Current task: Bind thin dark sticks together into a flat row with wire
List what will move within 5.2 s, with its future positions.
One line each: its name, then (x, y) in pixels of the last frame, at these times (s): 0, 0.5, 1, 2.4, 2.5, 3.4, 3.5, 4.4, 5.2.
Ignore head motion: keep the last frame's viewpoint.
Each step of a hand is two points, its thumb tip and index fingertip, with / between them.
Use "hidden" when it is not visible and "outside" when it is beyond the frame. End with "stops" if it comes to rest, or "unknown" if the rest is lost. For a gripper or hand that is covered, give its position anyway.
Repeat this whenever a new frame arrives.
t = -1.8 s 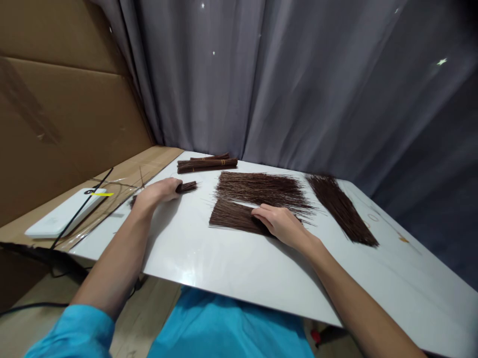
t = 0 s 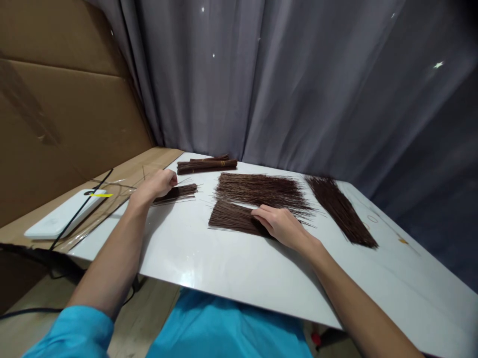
small bunch of thin wires: hidden (167, 185) (170, 188) (198, 187) (199, 188) (201, 180) (204, 182) (208, 188) (215, 189)

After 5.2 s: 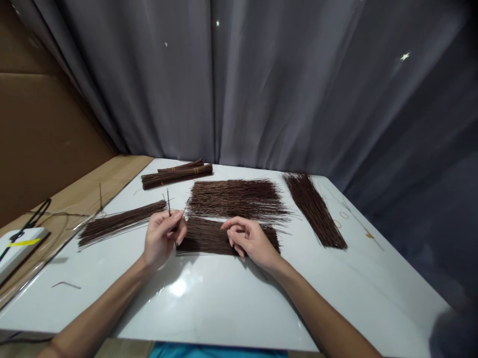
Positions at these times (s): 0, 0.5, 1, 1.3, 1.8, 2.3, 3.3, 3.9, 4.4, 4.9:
small bunch of thin wires: (170, 221) (182, 223) (183, 228) (185, 230) (184, 232) (181, 233) (184, 235) (183, 235) (181, 233) (157, 240)
single thin binding wire: (238, 247) (239, 248) (238, 253) (233, 256) (230, 261) (230, 259) (231, 257) (227, 259) (227, 251) (239, 235)
left hand: (184, 210)/(175, 233) (197, 215)/(184, 233) (213, 211)/(201, 214) (213, 212)/(213, 217) (214, 217)/(213, 223) (213, 221)/(213, 225) (213, 227)/(213, 233) (213, 222)/(211, 233) (211, 220)/(211, 229) unknown
right hand: (228, 229)/(225, 229) (227, 231)/(224, 230) (224, 230)/(222, 228) (220, 233)/(219, 231) (216, 231)/(215, 232) (215, 232)/(214, 229) (215, 230)/(217, 228) (215, 232)/(217, 222) (216, 230)/(217, 231) (232, 218)/(233, 217)

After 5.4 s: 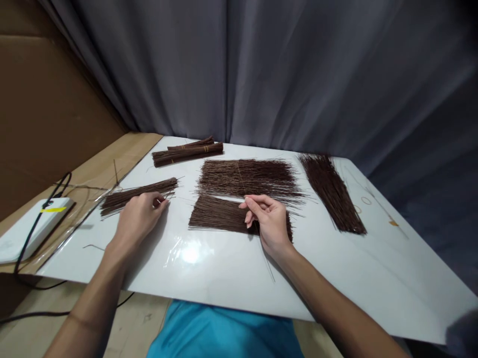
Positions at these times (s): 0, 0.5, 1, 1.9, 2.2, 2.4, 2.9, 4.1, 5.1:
single thin binding wire: (253, 217) (251, 218) (251, 217) (247, 204) (251, 202) (250, 203) (243, 206) (235, 210) (237, 209)
left hand: (167, 200)/(164, 202) (157, 196)/(151, 195) (228, 196)/(227, 200) (229, 183)/(231, 187) (222, 179)/(224, 186) (224, 181)/(226, 187) (234, 190)/(232, 199) (233, 204)/(234, 206) (237, 202)/(236, 205)
right hand: (247, 198)/(245, 198) (245, 200)/(243, 200) (243, 201)/(242, 201) (246, 197)/(245, 195) (254, 192)/(253, 190) (254, 192)/(253, 190) (242, 201)/(239, 199) (233, 208)/(233, 211) (236, 206)/(236, 209)

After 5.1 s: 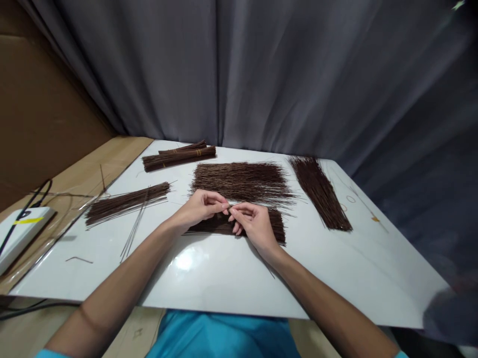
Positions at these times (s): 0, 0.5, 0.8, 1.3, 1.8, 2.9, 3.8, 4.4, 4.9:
single thin binding wire: (232, 212) (231, 210) (230, 210) (229, 209) (226, 212) (221, 208) (226, 206) (224, 205) (228, 205)
left hand: (231, 205)/(230, 208) (231, 202)/(230, 208) (230, 202)/(231, 205) (228, 207)/(229, 211) (222, 213)/(220, 223) (218, 199)/(214, 211) (220, 202)/(222, 210) (220, 197)/(219, 208) (227, 201)/(225, 211)
right hand: (230, 209)/(230, 212) (230, 209)/(230, 211) (231, 209)/(230, 212) (233, 212)/(229, 215) (235, 216)/(238, 220) (231, 214)/(229, 222) (240, 210)/(235, 215) (235, 210)/(231, 219) (233, 209)/(231, 212)

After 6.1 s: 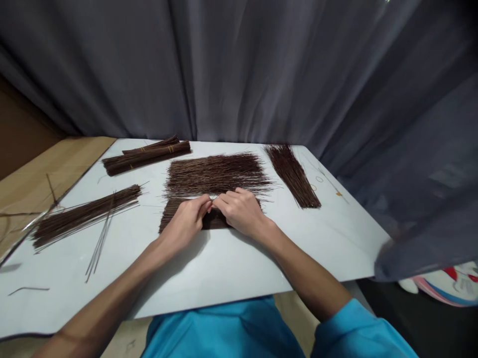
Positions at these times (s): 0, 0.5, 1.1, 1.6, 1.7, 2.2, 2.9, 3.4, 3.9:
right hand: (218, 204)/(221, 209) (213, 208)/(222, 207) (212, 210)/(224, 211) (214, 204)/(225, 207) (214, 204)/(224, 207) (215, 205)/(220, 206) (216, 208)/(221, 210) (217, 208)/(231, 208) (218, 206)/(229, 207)

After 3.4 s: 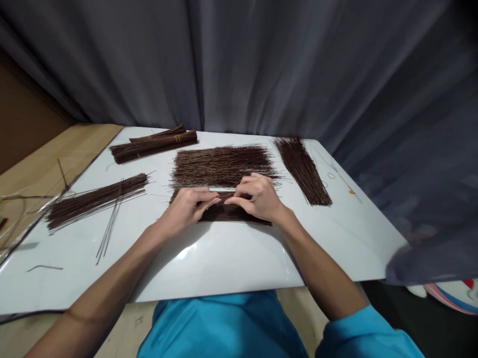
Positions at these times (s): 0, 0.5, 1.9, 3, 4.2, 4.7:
small bunch of thin wires: (111, 222) (111, 222) (111, 222) (111, 222) (111, 222) (98, 228)
left hand: (219, 199)/(219, 207) (216, 197)/(217, 206) (208, 197)/(213, 202) (122, 165)/(116, 163) (108, 186)/(105, 186) (115, 201)/(110, 205)
right hand: (224, 200)/(238, 200) (225, 198)/(236, 200) (229, 189)/(236, 185) (230, 155)/(227, 158) (224, 200)/(225, 204) (229, 193)/(231, 198)

